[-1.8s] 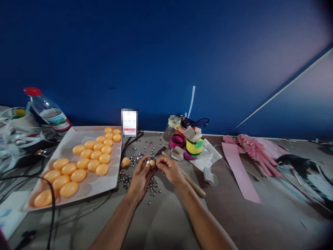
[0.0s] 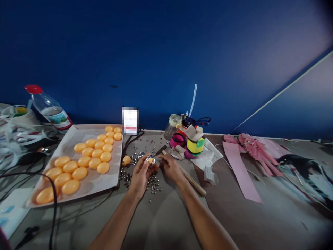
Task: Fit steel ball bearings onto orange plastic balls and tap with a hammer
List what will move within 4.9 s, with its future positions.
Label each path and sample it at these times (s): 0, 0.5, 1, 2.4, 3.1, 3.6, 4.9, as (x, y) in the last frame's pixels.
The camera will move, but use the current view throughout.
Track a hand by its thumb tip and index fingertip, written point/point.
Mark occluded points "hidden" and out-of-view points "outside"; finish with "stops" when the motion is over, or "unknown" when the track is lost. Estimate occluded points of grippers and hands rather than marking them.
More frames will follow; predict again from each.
orange ball covered with steel studs: (152, 160) (146, 158) (145, 158) (152, 161) (152, 161) (150, 161) (148, 160)
left hand: (149, 161)/(150, 155) (143, 158)/(145, 153) (142, 158)/(143, 152) (150, 162)/(150, 155) (151, 163)/(150, 156) (147, 161)/(148, 155) (149, 160)/(151, 161)
right hand: (161, 161)/(157, 158) (155, 164)/(152, 161) (160, 163)/(157, 164) (156, 165)/(156, 166) (156, 165)/(157, 165) (160, 162)/(156, 163) (153, 170)/(150, 170)

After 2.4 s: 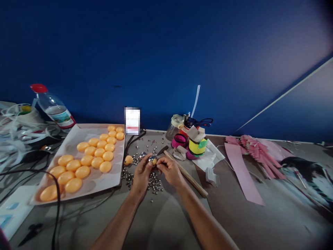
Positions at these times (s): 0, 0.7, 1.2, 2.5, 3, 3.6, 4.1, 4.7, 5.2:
orange ball covered with steel studs: (153, 161) (153, 161) (152, 161) (150, 160) (150, 160) (149, 159) stops
left hand: (152, 162)/(152, 155) (153, 163)/(151, 156) (149, 161)/(150, 155) (151, 160)/(153, 161) (149, 159)/(154, 159) (147, 158)/(153, 160) (143, 157)/(148, 159) stops
right hand: (158, 165)/(158, 167) (158, 165)/(159, 165) (161, 163)/(157, 163) (155, 170)/(152, 170) (160, 163)/(156, 166) (159, 164)/(154, 165) (160, 165)/(154, 164) (159, 167)/(158, 167) (160, 167)/(155, 167)

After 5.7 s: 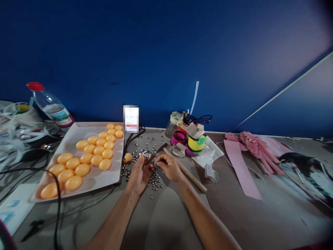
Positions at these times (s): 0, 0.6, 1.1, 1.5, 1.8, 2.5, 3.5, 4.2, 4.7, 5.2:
orange ball covered with steel studs: (147, 156) (149, 158) (150, 158) (151, 158) (152, 158) (152, 157) (151, 157) (153, 159) stops
left hand: (144, 155)/(149, 156) (146, 156)/(150, 160) (146, 156)/(149, 160) (147, 157)/(150, 160) (149, 158)/(150, 160) (149, 158)/(149, 159) (151, 159)/(148, 150) (152, 159)/(150, 153) stops
right hand: (158, 163)/(157, 163) (155, 164)/(154, 164) (156, 162)/(155, 163) (157, 162)/(156, 163) (156, 162)/(157, 162) (160, 159)/(161, 158) (162, 156)/(163, 155) (156, 162)/(155, 163) (156, 162)/(156, 163) (156, 162)/(158, 163)

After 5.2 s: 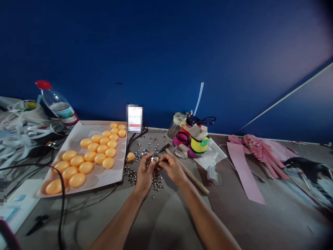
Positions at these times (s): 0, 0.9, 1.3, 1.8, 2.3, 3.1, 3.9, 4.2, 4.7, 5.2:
right hand: (159, 163)/(161, 163) (160, 166)/(155, 162) (159, 165)/(157, 168) (159, 165)/(155, 166) (163, 162)/(159, 161) (164, 158)/(164, 156) (161, 161)/(163, 163) (161, 161)/(163, 162) (160, 162)/(164, 162) (161, 162)/(159, 159)

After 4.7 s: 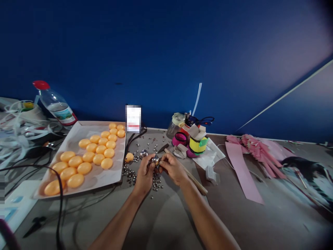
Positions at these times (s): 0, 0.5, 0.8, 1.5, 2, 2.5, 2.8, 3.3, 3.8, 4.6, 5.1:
right hand: (159, 162)/(163, 162) (160, 162)/(158, 159) (158, 166)/(155, 168) (162, 159)/(164, 159) (160, 161)/(161, 160) (160, 161)/(160, 162) (159, 162)/(160, 162) (159, 161)/(160, 162) (161, 160)/(161, 159) (159, 161)/(159, 162) (159, 162)/(159, 163)

